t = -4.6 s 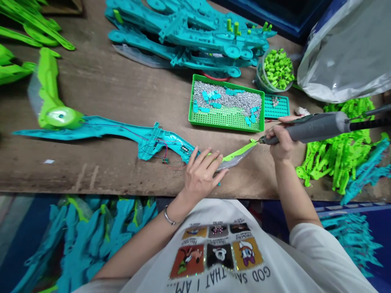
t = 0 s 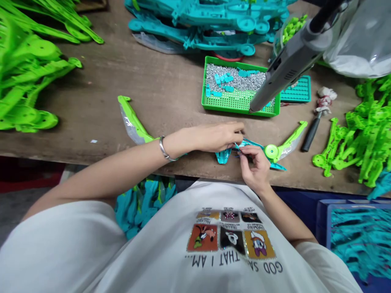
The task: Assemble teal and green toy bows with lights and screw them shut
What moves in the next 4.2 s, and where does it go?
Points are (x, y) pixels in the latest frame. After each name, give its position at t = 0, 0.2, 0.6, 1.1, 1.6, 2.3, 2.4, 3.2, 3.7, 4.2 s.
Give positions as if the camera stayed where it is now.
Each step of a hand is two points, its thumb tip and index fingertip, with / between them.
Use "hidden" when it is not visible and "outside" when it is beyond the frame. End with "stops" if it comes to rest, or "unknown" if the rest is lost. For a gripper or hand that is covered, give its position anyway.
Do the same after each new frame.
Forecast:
teal bow body with green limbs: (225, 152) (225, 152) (224, 152) (225, 152) (224, 149) (221, 145) (221, 145) (224, 148) (225, 149) (223, 145)
left hand: (235, 143)/(237, 148) (237, 144)/(240, 146) (239, 138)/(239, 141) (236, 139)/(239, 141) (235, 146)/(237, 145) (235, 145)/(236, 146) (234, 144)/(234, 144) (226, 147)/(237, 129) (233, 138)/(237, 132) (233, 141)/(237, 130)
right hand: (243, 156)/(242, 152) (243, 154)/(245, 147) (234, 154)/(239, 154) (239, 148)/(239, 148) (247, 144)/(243, 145) (241, 139)/(232, 134) (238, 143)/(230, 136) (239, 143)/(232, 143) (239, 138)/(237, 135) (239, 142)/(237, 143)

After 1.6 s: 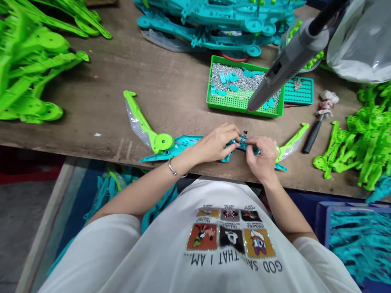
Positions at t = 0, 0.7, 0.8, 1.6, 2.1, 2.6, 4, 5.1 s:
left hand: (238, 145)/(240, 144) (238, 144)/(238, 145) (237, 143)/(237, 143) (229, 145)/(240, 128) (236, 137)/(241, 131) (236, 140)/(240, 129) (235, 145)/(238, 144) (234, 142)/(235, 140)
right hand: (250, 144)/(246, 144) (244, 137)/(236, 133) (242, 142)/(234, 134) (242, 142)/(236, 142) (242, 137)/(240, 134) (242, 141)/(240, 141) (246, 140)/(238, 133) (242, 139)/(236, 139)

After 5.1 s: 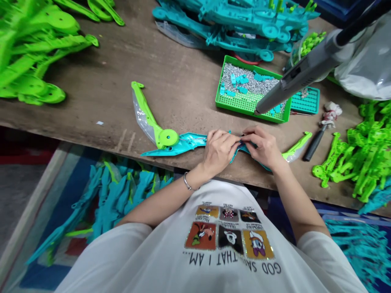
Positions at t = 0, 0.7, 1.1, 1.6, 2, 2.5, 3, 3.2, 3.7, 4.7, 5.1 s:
left hand: (239, 143)/(239, 141) (238, 145)/(236, 145) (238, 145)/(236, 145) (237, 145)/(236, 145) (238, 146)/(236, 138) (236, 146)/(238, 136) (236, 150)/(237, 150) (236, 154)/(239, 149) (234, 155)/(240, 148) stops
right hand: (247, 141)/(241, 141) (245, 140)/(243, 140) (246, 139)/(240, 139) (237, 136)/(238, 137) (244, 135)/(240, 133) (244, 143)/(238, 143) (244, 145)/(237, 146) (243, 148)/(236, 147) (252, 147)/(247, 143) (264, 155)/(262, 149) (258, 156)/(253, 153)

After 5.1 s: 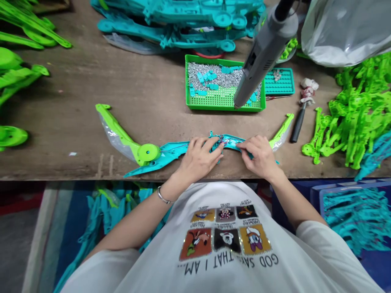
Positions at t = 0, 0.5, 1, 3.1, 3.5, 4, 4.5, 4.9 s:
teal bow cover shell: hidden hidden hidden hidden outside (261, 43) (248, 93) (240, 125)
left hand: (219, 155)/(224, 145) (219, 155)/(225, 148) (220, 155)/(222, 154) (225, 154)/(225, 152) (224, 160)/(233, 148) (226, 157)/(233, 142) stops
right hand: (243, 149)/(238, 147) (243, 151)/(236, 149) (246, 150)/(240, 149) outside outside/(262, 15) unknown

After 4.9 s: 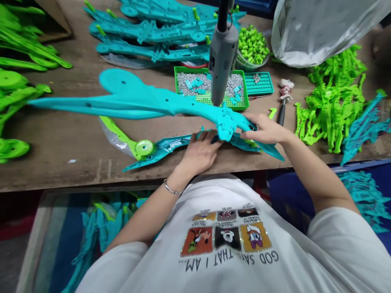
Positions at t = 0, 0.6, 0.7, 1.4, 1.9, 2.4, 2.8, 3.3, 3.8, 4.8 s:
teal bow body with green limbs: (205, 138) (204, 141) (203, 141) (201, 142) (200, 144) (198, 144) (199, 149) (203, 151) stops
teal bow cover shell: (226, 120) (242, 123) (241, 125) (223, 129) (211, 132) (211, 130) (210, 137) (202, 145) stops
left hand: (214, 150)/(225, 139) (212, 154)/(225, 141) (212, 154)/(225, 141) (214, 154)/(225, 141) (214, 154)/(224, 141) (208, 160)/(216, 147) (151, 176)/(146, 170) (122, 175)/(119, 162) (107, 160)/(122, 150) (206, 144)/(206, 132)
right hand: (243, 135)/(235, 122) (255, 137)/(253, 130) (254, 137)/(252, 130) unknown

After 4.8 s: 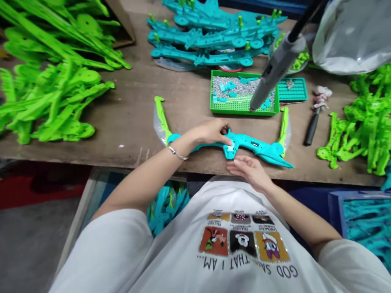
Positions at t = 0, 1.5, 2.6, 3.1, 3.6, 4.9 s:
grey electric screwdriver: (278, 70) (278, 70) (278, 70) (269, 68) (286, 58) (336, 129)
teal bow body with green limbs: (229, 151) (215, 144) (211, 141) (211, 139) (214, 141) (213, 138)
teal bow cover shell: (230, 145) (226, 137) (215, 133) stops
left hand: (233, 145)/(232, 133) (274, 133)/(255, 140) (259, 149)/(257, 155) (261, 143)/(255, 141) (259, 144)/(253, 142) (263, 140)/(254, 141)
right hand: (233, 161)/(233, 161) (286, 153)/(278, 155) (269, 155)/(264, 159) (253, 102)/(269, 75) (258, 63)/(261, 63) (288, 136)/(289, 130)

